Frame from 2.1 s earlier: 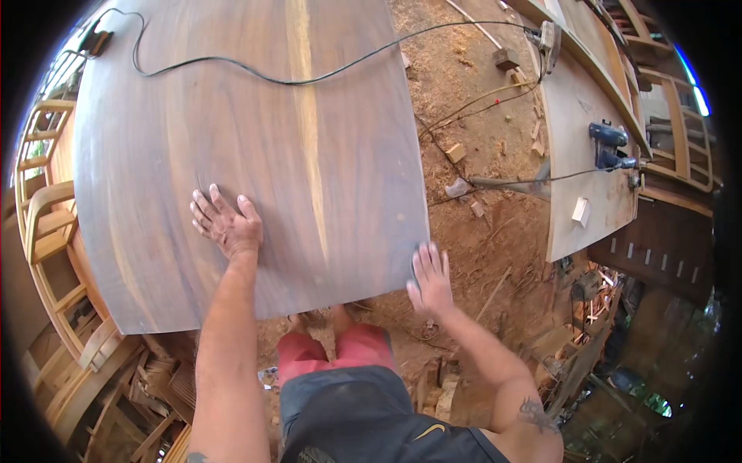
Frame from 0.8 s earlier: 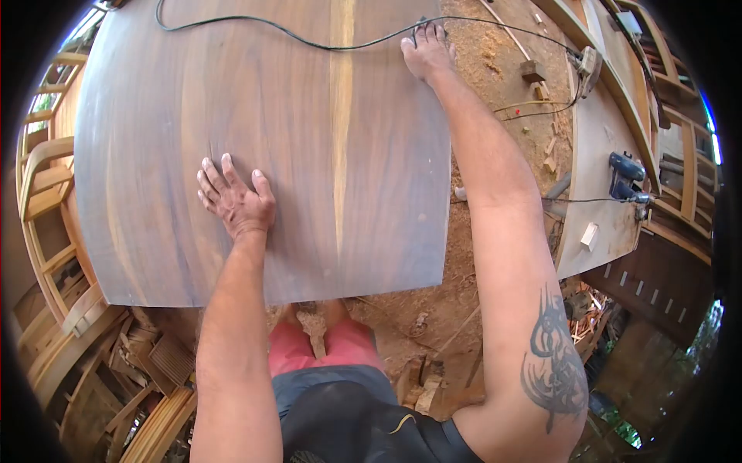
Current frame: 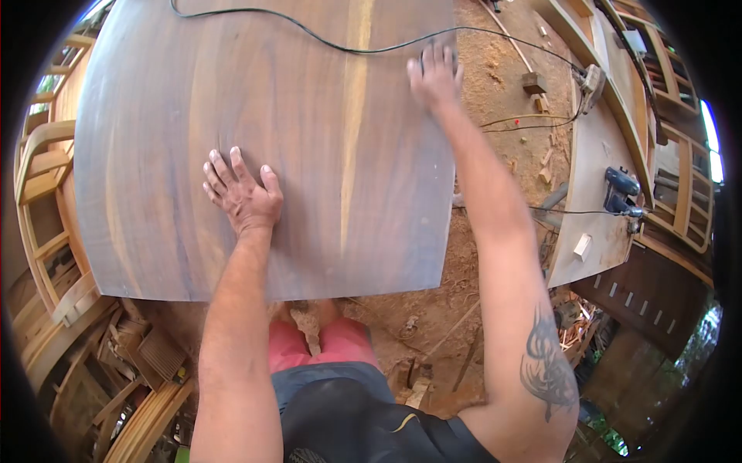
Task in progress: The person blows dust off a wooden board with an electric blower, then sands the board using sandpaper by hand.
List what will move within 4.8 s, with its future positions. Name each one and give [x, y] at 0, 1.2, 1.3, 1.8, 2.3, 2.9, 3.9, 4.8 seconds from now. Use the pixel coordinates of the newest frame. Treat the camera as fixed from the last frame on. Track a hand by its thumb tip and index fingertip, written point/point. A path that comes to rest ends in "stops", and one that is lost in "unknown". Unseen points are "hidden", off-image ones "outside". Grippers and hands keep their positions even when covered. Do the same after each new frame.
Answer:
small dark piece of sandpaper: [434, 63] [422, 121] [418, 223] [418, 69] [406, 275] [411, 39] [399, 61] [387, 74]
left hand: [263, 169]/[233, 147] [264, 170]/[232, 148] [264, 170]/[232, 148] [263, 169]/[233, 148] [263, 169]/[232, 149] [264, 170]/[232, 148] [173, 173]/[149, 159] [173, 172]/[149, 159]
right hand: [410, 71]/[430, 49] [398, 132]/[416, 101] [395, 233]/[413, 200] [389, 77]/[411, 51] [383, 288]/[398, 256] [382, 44]/[405, 25] [372, 75]/[394, 48] [362, 85]/[381, 55]

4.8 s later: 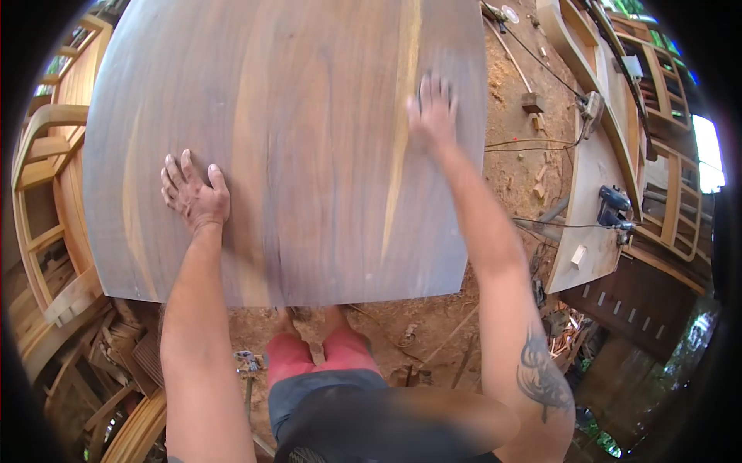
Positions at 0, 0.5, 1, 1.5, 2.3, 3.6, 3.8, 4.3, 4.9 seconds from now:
small dark piece of sandpaper: [432, 97] [418, 155] [417, 156] [409, 97] [394, 190] [387, 24] [372, 160] [359, 67] [351, 292]
left hand: [211, 167]/[184, 150] [212, 168]/[184, 151] [212, 168]/[184, 150] [211, 168]/[183, 150] [210, 168]/[183, 150] [211, 169]/[183, 151] [211, 169]/[183, 151] [212, 169]/[182, 150] [192, 168]/[168, 149]
right hand: [410, 104]/[428, 79] [397, 170]/[412, 135] [393, 170]/[411, 139] [388, 112]/[402, 83] [371, 214]/[381, 177] [365, 33]/[382, 16] [352, 180]/[364, 143] [339, 86]/[353, 55] [332, 302]/[343, 268]

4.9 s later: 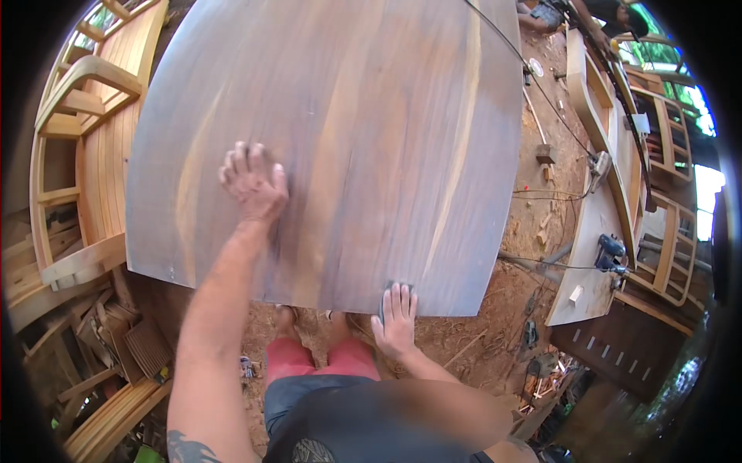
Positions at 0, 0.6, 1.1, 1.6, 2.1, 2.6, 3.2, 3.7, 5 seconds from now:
small dark piece of sandpaper: [395, 303] [397, 275] [398, 249] [418, 93] [391, 194] [402, 122] [397, 64] [358, 289] [363, 117]
left hand: [271, 165]/[250, 140] [232, 152]/[209, 129] stops

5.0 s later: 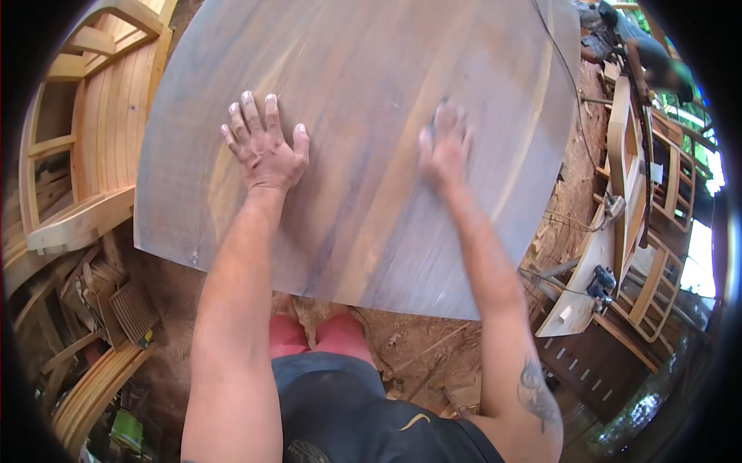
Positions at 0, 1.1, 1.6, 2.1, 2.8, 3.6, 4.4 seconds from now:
small dark piece of sandpaper: [446, 124] [469, 61] [385, 287] [465, 44] [397, 190] [355, 275] [346, 256]
right hand: [423, 135]/[443, 109] [444, 65]/[463, 50] [362, 296]/[380, 266] [439, 43]/[461, 33] [372, 210]/[387, 175] [339, 290]/[343, 253] [329, 272]/[334, 233]

